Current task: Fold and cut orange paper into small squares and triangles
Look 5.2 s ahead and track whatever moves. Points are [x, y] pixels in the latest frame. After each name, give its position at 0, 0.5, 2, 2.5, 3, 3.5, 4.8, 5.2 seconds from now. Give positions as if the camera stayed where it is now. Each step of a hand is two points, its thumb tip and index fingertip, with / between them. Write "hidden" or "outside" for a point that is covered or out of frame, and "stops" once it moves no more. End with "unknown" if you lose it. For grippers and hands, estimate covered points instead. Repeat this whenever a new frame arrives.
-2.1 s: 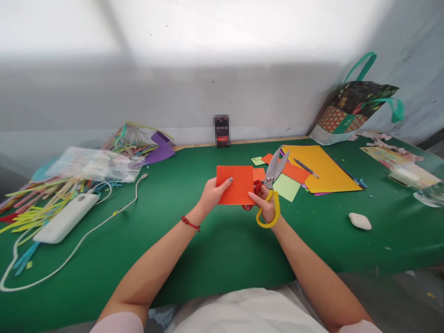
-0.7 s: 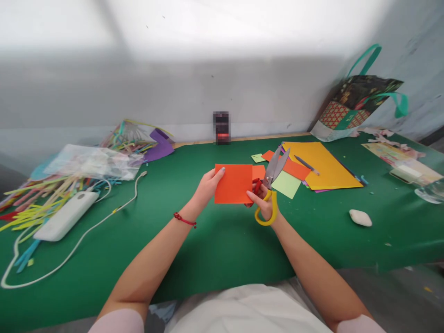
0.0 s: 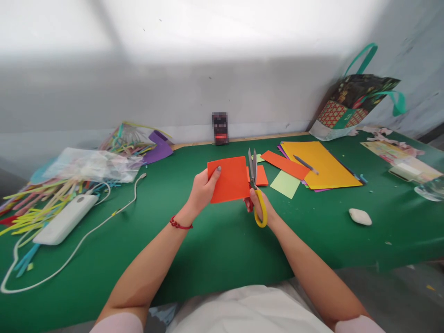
orange paper square: [228, 179] [228, 181] [229, 181] [228, 181] [228, 181] [229, 181] [215, 170] [215, 169]
left hand: [222, 168]/[225, 175] [222, 168]/[221, 179] [222, 170]/[220, 183] [220, 169]/[219, 182] [221, 169]/[219, 182] [221, 169]/[219, 183] [206, 159]/[209, 168] [205, 160]/[208, 167]

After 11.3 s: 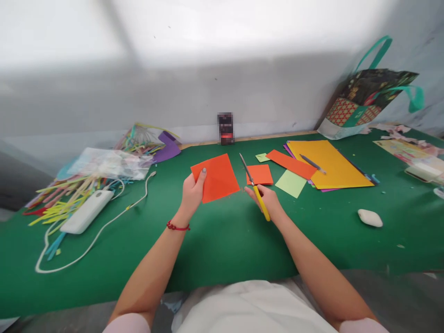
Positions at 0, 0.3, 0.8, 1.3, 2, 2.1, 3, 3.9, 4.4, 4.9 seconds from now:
orange paper square: [216, 178] [207, 184] [219, 192] [223, 197] [199, 178] [197, 177] [199, 183] stops
orange paper square: [259, 175] [259, 175] [259, 175] [259, 175] [258, 175] [259, 175] [243, 174] [255, 165] [254, 161] [257, 156]
scissors with red and yellow handles: [255, 188] [241, 201] [242, 205] [239, 217] stops
left hand: [206, 169]/[210, 173] [199, 176]/[203, 178] [214, 183]/[216, 186] [218, 185]/[221, 187] [193, 183]/[193, 181] [191, 183]/[191, 179] [224, 190]/[217, 173] [222, 189]/[225, 200] [208, 182]/[214, 193] [208, 182]/[214, 192]
right hand: [244, 190]/[254, 198] [242, 205]/[242, 199] [243, 194]/[241, 201] [236, 197]/[237, 201] [268, 176]/[270, 175] [269, 177]/[272, 174] [259, 178]/[255, 179] [264, 172]/[265, 173] [257, 160]/[265, 167] [254, 157]/[258, 166]

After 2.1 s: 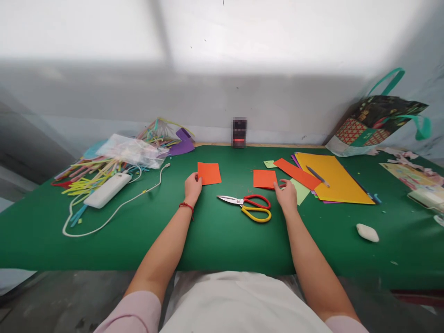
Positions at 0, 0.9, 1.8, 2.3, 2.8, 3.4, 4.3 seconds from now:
orange paper square: [265, 179] [252, 176] [264, 169] [262, 166] [266, 162] [242, 180] [240, 186]
left hand: [202, 178]/[202, 174] [232, 188]/[228, 171] [230, 187]/[232, 197] [219, 178]/[223, 189] [219, 178]/[223, 189] [229, 181]/[230, 184] [231, 183]/[226, 192]
right hand: [275, 182]/[278, 181] [267, 181]/[262, 182] [272, 175]/[273, 178] [266, 165]/[272, 173] [263, 162]/[266, 170] [251, 183]/[250, 183] [253, 180]/[249, 186]

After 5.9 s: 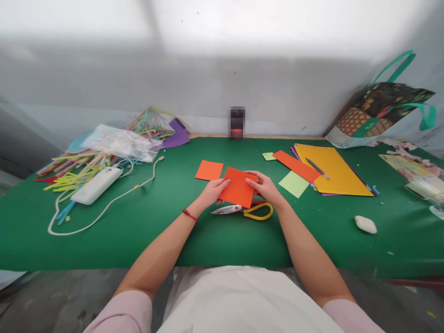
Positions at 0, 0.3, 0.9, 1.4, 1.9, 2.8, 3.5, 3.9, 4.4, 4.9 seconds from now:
orange paper square: [238, 188] [232, 174] [235, 186] [219, 166] [218, 140] [227, 162] stops
scissors with red and yellow handles: [242, 207] [242, 207] [242, 207] [242, 209] [256, 177] [251, 186] stops
left hand: [232, 180]/[228, 191] [227, 174]/[224, 185] [234, 183]/[233, 185] [217, 163]/[215, 169] [214, 137]/[215, 147] [224, 159]/[223, 167] stops
right hand: [245, 182]/[242, 177] [243, 182]/[243, 183] [250, 179]/[246, 177] [257, 213]/[244, 204] [255, 187]/[259, 183] [247, 185]/[246, 197] stops

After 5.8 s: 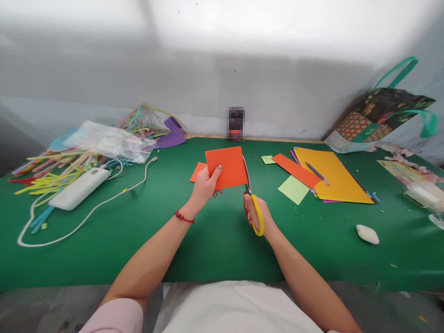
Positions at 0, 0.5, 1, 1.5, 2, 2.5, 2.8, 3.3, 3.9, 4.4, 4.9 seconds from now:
orange paper square: [226, 168] [228, 170] [233, 174] [233, 174] [233, 175] [233, 175] [231, 174] [242, 177] [243, 176] [238, 189] [245, 183]
scissors with red and yellow handles: [250, 193] [252, 192] [254, 192] [254, 192] [254, 192] [254, 192] [264, 187] [270, 185] [274, 184] [274, 184] [282, 184]
left hand: [224, 164]/[222, 174] [226, 166]/[224, 173] [231, 170]/[228, 179] [232, 171]/[228, 180] [231, 172]/[228, 181] [231, 172]/[228, 181] [230, 171]/[227, 178] [238, 178]/[235, 194] [234, 177]/[235, 179] [229, 174]/[233, 171] [228, 172]/[235, 173]
right hand: [243, 193]/[247, 207] [248, 191]/[246, 205] [251, 189]/[248, 205] [250, 189]/[249, 205] [249, 190]/[249, 206] [248, 189]/[249, 207] [254, 183]/[255, 199] [251, 186]/[259, 196] [257, 183]/[261, 191] [256, 184]/[259, 189] [263, 181]/[265, 187]

